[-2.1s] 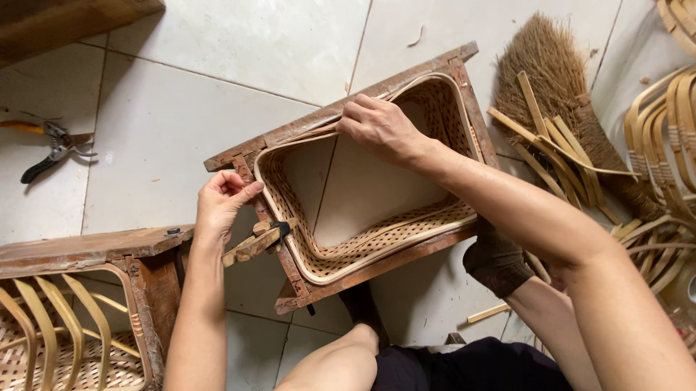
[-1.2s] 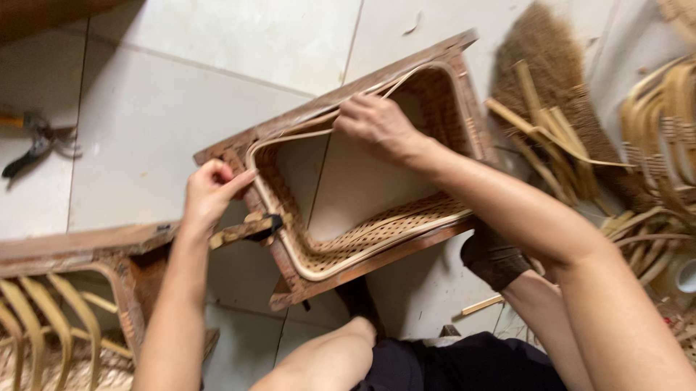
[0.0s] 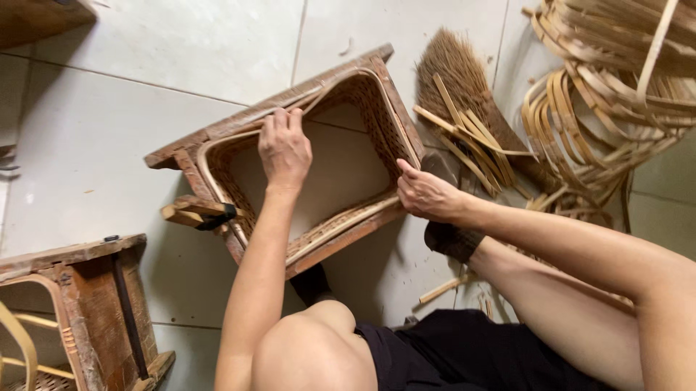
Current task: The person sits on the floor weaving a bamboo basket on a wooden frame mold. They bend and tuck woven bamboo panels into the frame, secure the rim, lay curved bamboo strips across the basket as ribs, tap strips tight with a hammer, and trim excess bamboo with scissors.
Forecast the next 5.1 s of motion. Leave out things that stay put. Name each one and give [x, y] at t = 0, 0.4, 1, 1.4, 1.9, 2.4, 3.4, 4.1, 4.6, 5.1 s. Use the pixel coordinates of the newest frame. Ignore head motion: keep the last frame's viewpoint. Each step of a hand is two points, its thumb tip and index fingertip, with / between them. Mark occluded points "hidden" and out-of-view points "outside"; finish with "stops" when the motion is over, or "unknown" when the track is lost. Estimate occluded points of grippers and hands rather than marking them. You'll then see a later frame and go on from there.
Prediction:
thin bamboo rim hoop: [288, 116] [286, 114] [288, 134] [293, 140] [286, 127] [284, 119] [286, 108] [286, 107] stops
left hand: [296, 132]/[295, 112] [293, 127]/[295, 112] [307, 131]/[304, 128] [306, 138]/[302, 138] [303, 127]/[299, 131] [302, 120]/[296, 127] [323, 110]/[284, 89] [326, 110]/[287, 92] stops
right hand: [404, 198]/[411, 184] [394, 116]/[397, 95] [394, 107]/[394, 98] [396, 109]/[396, 102] [399, 156]/[404, 152] [452, 291]/[439, 273] [388, 213]/[387, 195] [319, 240]/[324, 228] stops

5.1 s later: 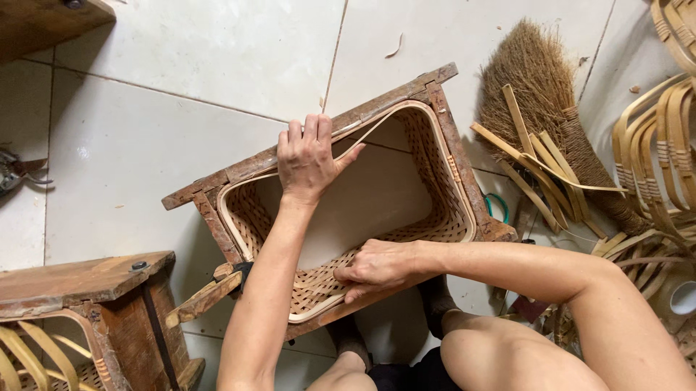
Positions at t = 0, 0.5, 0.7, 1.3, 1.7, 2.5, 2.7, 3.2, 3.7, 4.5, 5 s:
wooden frame mold with woven basket: [343, 206] [340, 209] [341, 209] [339, 205] [331, 213] [259, 172] [273, 181] [337, 245] [331, 247] stops
thin bamboo rim hoop: [315, 160] [318, 156] [317, 156] [315, 156] [363, 198] stops
long bamboo strip: hidden hidden hidden hidden hidden [550, 200] [523, 190] [593, 213] outside [362, 226] [335, 194]
left hand: [364, 143]/[321, 124] [362, 144]/[320, 127] [361, 142]/[321, 127] [362, 151]/[320, 119] [351, 306]/[350, 279] [382, 271]/[371, 235] [392, 287]/[377, 259] [460, 379]/[442, 346] outside [432, 258]/[433, 249] [411, 238]/[404, 218]
right hand: [350, 302]/[354, 280] [347, 302]/[351, 281] [345, 300]/[349, 280] [364, 264]/[366, 246] [494, 243]/[491, 213] [555, 218]/[558, 216] [553, 223]/[561, 219] [641, 246]/[647, 232] outside [311, 226]/[319, 203] [291, 163]/[292, 155]

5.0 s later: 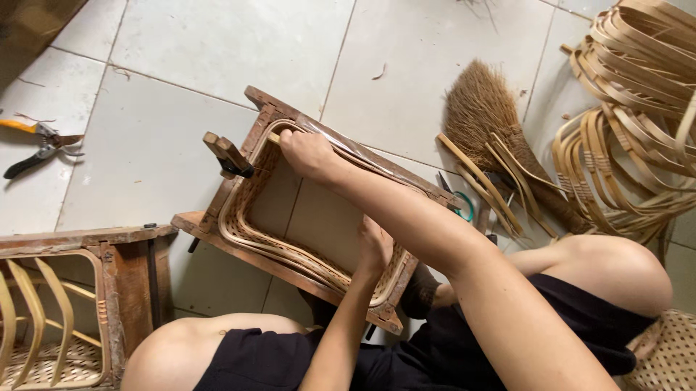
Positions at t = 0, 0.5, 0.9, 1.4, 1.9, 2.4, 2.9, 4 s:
long bamboo strip: [476, 174] [476, 174] [476, 174] [476, 174] [476, 174] [476, 174] [487, 191] [325, 221]
left hand: [387, 213]/[383, 199] [364, 206]/[381, 197] [383, 199]/[383, 197] [342, 177]/[342, 187] [321, 173]/[318, 172] [321, 174]/[319, 173] [309, 178]/[313, 172] [380, 258]/[382, 247]
right hand: [292, 150]/[293, 143] [289, 159]/[291, 155] [297, 163]/[289, 141] [433, 164]/[432, 155] [372, 195]/[370, 166] [358, 190]/[356, 158] [429, 155]/[434, 146] [278, 208]/[296, 200]

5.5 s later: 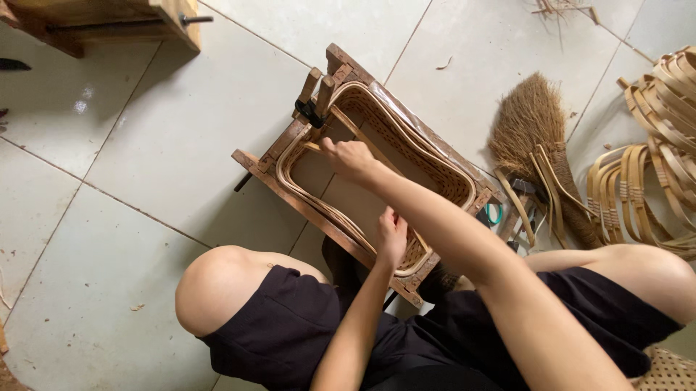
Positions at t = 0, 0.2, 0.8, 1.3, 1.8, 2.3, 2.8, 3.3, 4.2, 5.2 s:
wooden frame mold with woven basket: [372, 179] [372, 179] [379, 162] [395, 132] [383, 134] [363, 146] [369, 148] [378, 147] [381, 145] [380, 142]
thin bamboo rim hoop: [408, 141] [408, 141] [408, 141] [408, 141] [408, 141] [408, 141] [408, 141] [408, 141] [408, 141] [386, 91]
long bamboo strip: [364, 179] [373, 174] [395, 140] stops
short bamboo strip: [518, 206] [518, 206] [518, 206] [518, 206] [518, 206] [511, 229] [504, 219] [612, 186] [441, 156] [440, 150]
left hand: [403, 210]/[404, 209] [393, 194]/[391, 192] outside outside [371, 212]/[382, 174] [371, 228]/[375, 194] [380, 232]/[387, 200] [390, 230]/[395, 201] [404, 226]/[396, 201] [399, 99]/[396, 91]
right hand: [335, 158]/[331, 145] [385, 192]/[382, 173] [415, 263]/[405, 239] [455, 201]/[451, 183] [615, 251]/[614, 234] [526, 254]/[530, 246] [523, 241]/[529, 235] [667, 176]/[656, 173] [440, 94]/[433, 102] [422, 104]/[424, 108]

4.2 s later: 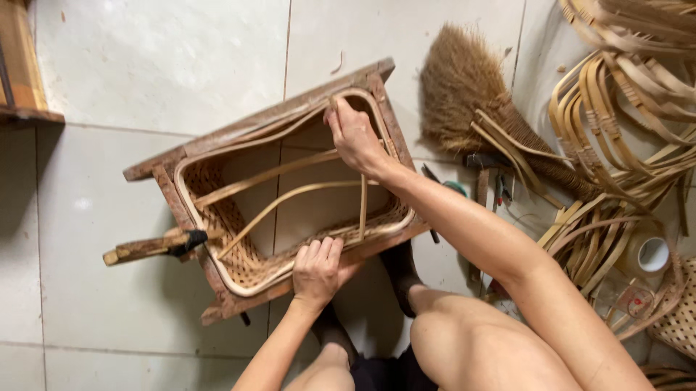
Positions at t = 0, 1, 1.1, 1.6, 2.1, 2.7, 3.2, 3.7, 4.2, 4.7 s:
wooden frame mold with woven basket: [291, 193] [290, 191] [294, 191] [291, 190] [277, 193] [291, 194] [291, 190] stops
short bamboo strip: [363, 174] [358, 170] [357, 168] [356, 164] [354, 176] [346, 158] stops
short bamboo strip: hidden hidden hidden hidden hidden [505, 149] [337, 176] [327, 179] [335, 171] [330, 177]
left hand: [359, 261]/[339, 239] [294, 126]/[286, 120] [293, 127]/[285, 119] [276, 133]/[270, 127] [265, 134]/[253, 117] [336, 270]/[317, 248] [338, 264]/[320, 247] [337, 270]/[321, 250] [273, 130]/[265, 117] [268, 126]/[265, 123]
right hand: [331, 106]/[331, 115] [320, 123]/[324, 125] [317, 125]/[323, 121] [282, 120]/[268, 87] [281, 123]/[273, 97] [476, 96]/[478, 95] [316, 84]/[300, 96] [304, 105]/[299, 121] [294, 123]/[304, 128] [289, 128]/[292, 130]

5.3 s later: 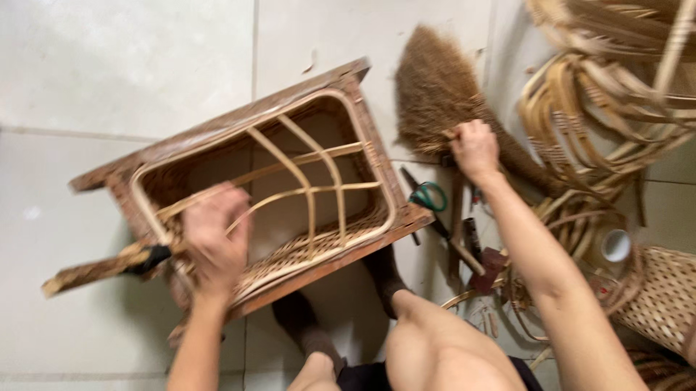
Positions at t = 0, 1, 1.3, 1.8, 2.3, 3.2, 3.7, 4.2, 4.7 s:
wooden frame mold with woven basket: [261, 204] [275, 187] [272, 188] [277, 186] [277, 188] [273, 187] [289, 193] [274, 197] [283, 202]
thin bamboo rim hoop: [237, 137] [237, 137] [237, 137] [233, 121] [227, 124] [226, 145] stops
short bamboo strip: [473, 152] [264, 191] [278, 192] [275, 190] [278, 189] [280, 202] stops
left hand: [248, 214]/[242, 200] [293, 282]/[276, 263] [292, 282]/[275, 264] [223, 128]/[219, 122] [218, 132]/[218, 126] [283, 285]/[269, 265] [308, 287]/[293, 271] [298, 306]/[277, 290] [111, 266]/[92, 258]
right hand: [449, 132]/[454, 124] [249, 124]/[248, 130] [248, 136]/[257, 141] [243, 135]/[249, 133] [249, 144]/[248, 141] [308, 270]/[287, 255] [329, 276]/[318, 259] [267, 186]/[258, 183] [468, 114]/[471, 107]

